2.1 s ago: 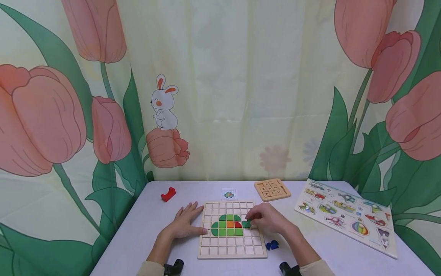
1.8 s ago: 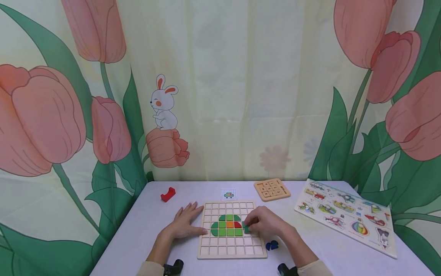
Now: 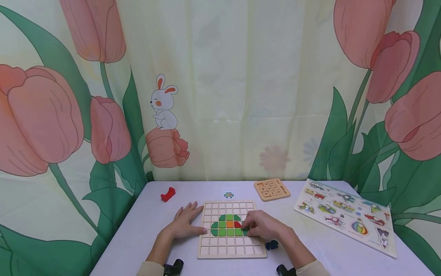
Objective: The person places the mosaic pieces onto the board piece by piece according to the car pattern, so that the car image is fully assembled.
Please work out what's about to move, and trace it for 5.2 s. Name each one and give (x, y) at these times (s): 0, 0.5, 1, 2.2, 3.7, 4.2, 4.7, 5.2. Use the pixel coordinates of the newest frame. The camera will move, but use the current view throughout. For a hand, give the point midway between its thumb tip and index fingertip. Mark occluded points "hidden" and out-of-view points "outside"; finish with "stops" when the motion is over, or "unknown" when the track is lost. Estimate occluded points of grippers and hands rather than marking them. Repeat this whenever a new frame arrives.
blue semicircle mosaic piece: (274, 242) (274, 242) (274, 242) (274, 241) (264, 225) (258, 219) (244, 222) (226, 230)
right hand: (246, 234) (252, 229) (270, 234) (276, 243) (265, 228) (257, 221) (246, 222) (229, 231)

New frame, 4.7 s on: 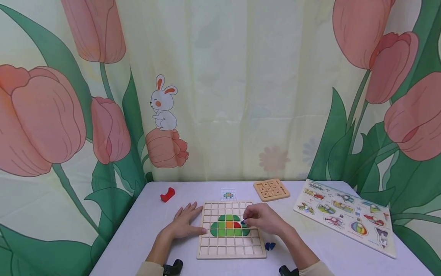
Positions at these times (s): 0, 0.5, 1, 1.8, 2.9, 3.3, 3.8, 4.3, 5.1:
blue semicircle mosaic piece: (243, 222) (225, 230) (220, 240) (220, 242) stops
right hand: (246, 222) (228, 231) (223, 241) (222, 245) (223, 246) (226, 236) (243, 227) (253, 223) (266, 238)

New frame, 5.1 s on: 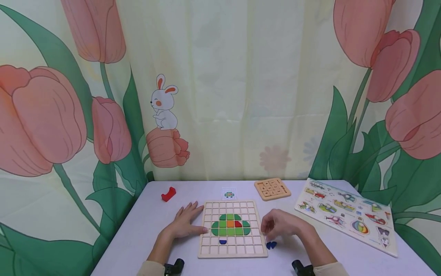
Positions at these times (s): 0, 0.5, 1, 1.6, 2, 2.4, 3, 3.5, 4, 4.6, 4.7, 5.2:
blue semicircle mosaic piece: (269, 245) (268, 244) (266, 234) (266, 233) (267, 233) (266, 233) (266, 231) (259, 220) (249, 216) (234, 218) (231, 221) (225, 225)
right hand: (267, 238) (270, 244) (268, 236) (268, 235) (268, 235) (268, 235) (268, 232) (262, 223) (251, 219) (236, 221) (234, 223) (226, 229)

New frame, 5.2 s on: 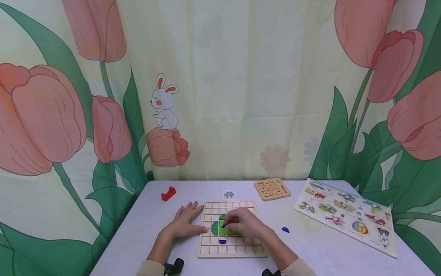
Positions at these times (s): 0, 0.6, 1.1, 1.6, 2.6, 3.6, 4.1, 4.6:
blue semicircle mosaic piece: (225, 225) (221, 233) (221, 237) stops
right hand: (226, 229) (223, 236) (223, 240) (223, 241) (224, 240) (258, 225) (267, 232) (274, 243)

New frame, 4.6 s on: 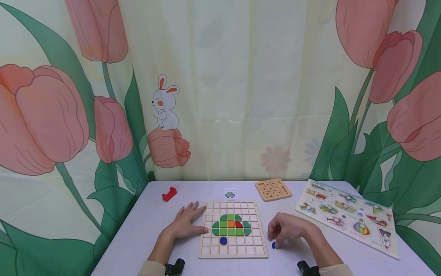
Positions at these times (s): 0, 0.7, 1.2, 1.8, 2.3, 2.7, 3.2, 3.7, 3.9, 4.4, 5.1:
blue semicircle mosaic piece: (274, 245) (273, 244) (269, 234) (263, 223) (251, 224) (241, 230) (238, 237) stops
right hand: (275, 244) (276, 245) (273, 236) (266, 225) (253, 226) (243, 233) (240, 239) (240, 240) (240, 241) (241, 241) (256, 224)

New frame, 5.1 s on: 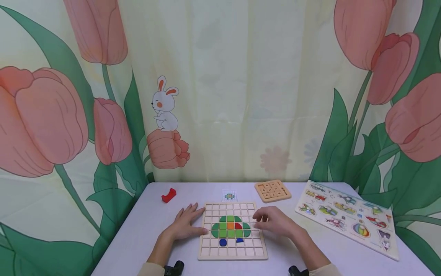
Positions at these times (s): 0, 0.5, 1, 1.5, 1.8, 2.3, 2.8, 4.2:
blue semicircle mosaic piece: (288, 232) (288, 232) (286, 232) (284, 230) (277, 221) (267, 223) (252, 226) (239, 244)
right hand: (256, 225) (278, 223) (289, 235) (287, 233) (280, 226) (268, 225) (254, 228) (242, 246)

